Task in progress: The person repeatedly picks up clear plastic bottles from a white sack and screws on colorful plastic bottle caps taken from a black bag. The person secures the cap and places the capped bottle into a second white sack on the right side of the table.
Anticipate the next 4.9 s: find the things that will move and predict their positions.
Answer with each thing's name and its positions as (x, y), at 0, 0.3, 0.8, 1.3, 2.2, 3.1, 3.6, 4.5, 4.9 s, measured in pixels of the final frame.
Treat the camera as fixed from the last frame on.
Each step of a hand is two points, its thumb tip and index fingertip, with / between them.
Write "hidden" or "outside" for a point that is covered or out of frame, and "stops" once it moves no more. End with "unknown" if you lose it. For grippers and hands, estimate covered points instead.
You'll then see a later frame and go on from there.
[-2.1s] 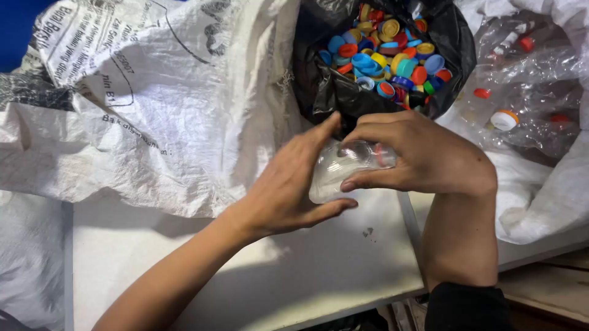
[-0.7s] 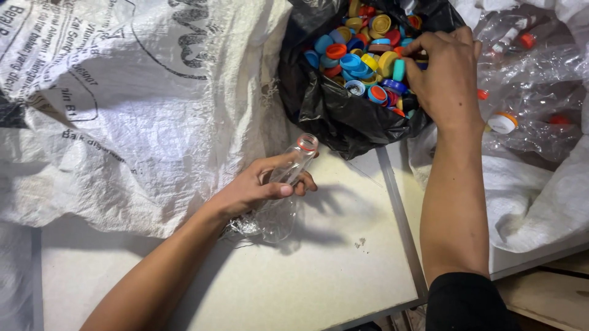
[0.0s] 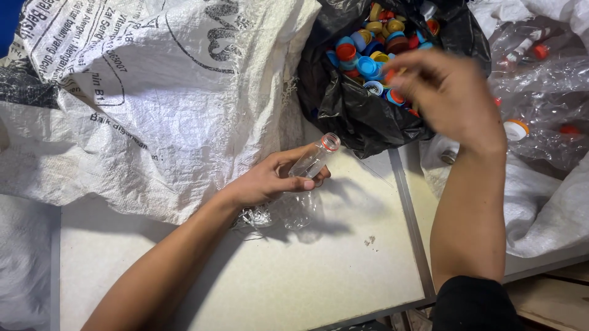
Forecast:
clear plastic bottle with red neck ring: (302, 184) (303, 186) (302, 187) (304, 188) (313, 182) (517, 133) (546, 115) (511, 105) (507, 112)
red bottle cap: (391, 75) (342, 148) (337, 149) hidden hidden outside outside (554, 97) (529, 102)
left hand: (313, 189)/(328, 147) (316, 194)/(326, 147) (313, 197)/(321, 150) (313, 183)/(314, 147) (328, 197)/(320, 165) (323, 178)/(314, 135) (328, 180)/(317, 136) (329, 171)/(325, 145) (220, 99)/(203, 55)
right hand: (393, 81)/(389, 68) (350, 160)/(337, 141) (335, 162)/(320, 138) (311, 120)/(316, 117) (318, 130)/(312, 125) (580, 115)/(587, 116) (576, 105)/(586, 92) (510, 82)/(549, 63) (319, 138)/(310, 116)

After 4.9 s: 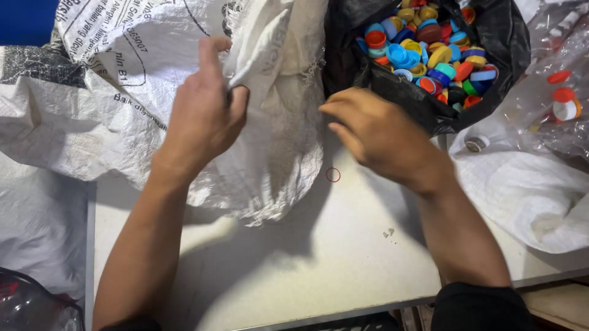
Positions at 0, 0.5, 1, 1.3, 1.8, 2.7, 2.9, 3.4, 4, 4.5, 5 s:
clear plastic bottle with white neck ring: hidden hidden (373, 81) (330, 122) (333, 143) (331, 147) (330, 148) (331, 148) (331, 148) (330, 157) (328, 152)
left hand: (238, 90)/(224, 47) (229, 71)/(214, 47) (319, 121)/(315, 73) (333, 128)/(336, 99) (336, 144)/(337, 123) (336, 147)/(335, 132) (334, 148)/(334, 133) (334, 148)/(336, 131) (335, 147)/(337, 127) (332, 150)/(339, 130) (329, 145)/(332, 127)
right hand: (333, 130)/(325, 108) (270, 90)/(282, 72) (380, 119)/(398, 87) (353, 216)/(343, 167) (475, 45)/(479, 33) (481, 35)/(487, 14) (476, 70)/(479, 54) (471, 43)/(475, 17) (460, 36)/(463, 26) (431, 52)/(442, 46) (434, 42)/(432, 29)

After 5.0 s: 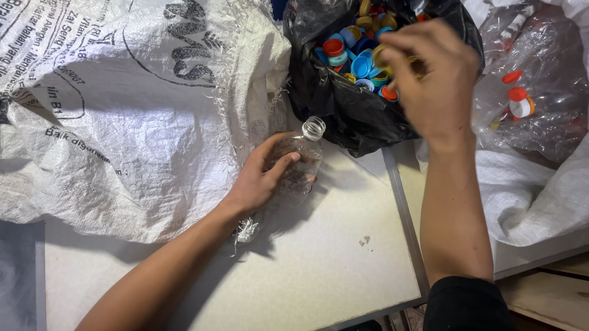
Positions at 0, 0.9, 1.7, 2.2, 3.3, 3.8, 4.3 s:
gold bottle cap: (382, 58) (322, 130) hidden hidden hidden hidden hidden
right hand: (386, 50)/(382, 37) (325, 145)/(314, 120) (424, 53)/(424, 46) (381, 72)/(382, 64) (400, 20)/(399, 7) (385, 45)/(379, 20) (396, 30)/(393, 16)

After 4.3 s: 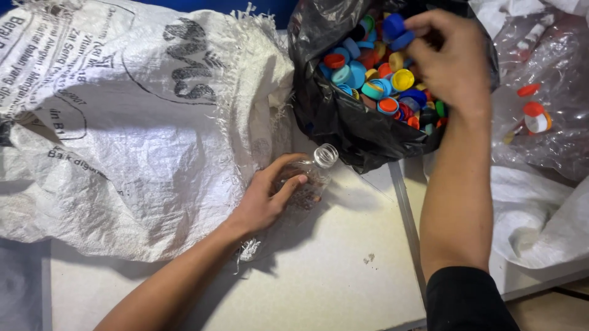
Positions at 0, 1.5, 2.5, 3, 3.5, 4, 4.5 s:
pale yellow bottle cap: hidden hidden hidden (417, 10) (399, 59) (390, 71) (334, 152)
right hand: (409, 43)/(407, 28) (422, 45)/(409, 39) (403, 50)/(406, 32) (418, 32)/(416, 21) (412, 68)/(404, 28) (377, 86)/(382, 59) (342, 164)/(321, 146)

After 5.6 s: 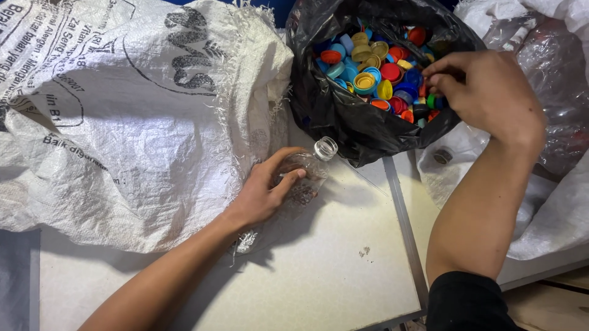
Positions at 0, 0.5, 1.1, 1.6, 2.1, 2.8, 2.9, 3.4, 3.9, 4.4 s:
dark gold bottle cap: hidden hidden (365, 53) (362, 61) (327, 140) (331, 145) (331, 145) (369, 81) hidden hidden
mustard yellow bottle cap: hidden hidden hidden hidden hidden hidden hidden hidden (453, 73) (401, 68)
right hand: (440, 81)/(430, 70) (384, 57)/(386, 51) (378, 81)/(376, 55) (359, 77)/(366, 50) (339, 150)/(322, 134) (333, 159)/(321, 140) (333, 161)/(321, 140) (375, 98)/(368, 59) (438, 86)/(450, 59) (392, 77)/(393, 56)

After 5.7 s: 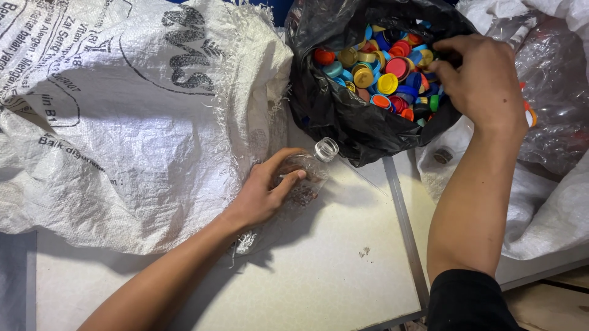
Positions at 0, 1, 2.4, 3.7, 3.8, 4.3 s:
gold bottle cap: (426, 58) (370, 116) hidden hidden hidden hidden
yellow bottle cap: hidden hidden hidden (330, 143) (330, 143) (392, 57)
right hand: (433, 64)/(438, 46) (377, 127)/(361, 105) (420, 91)/(427, 49) (335, 158)/(317, 136) (334, 159)/(319, 137) (452, 53)/(455, 26)

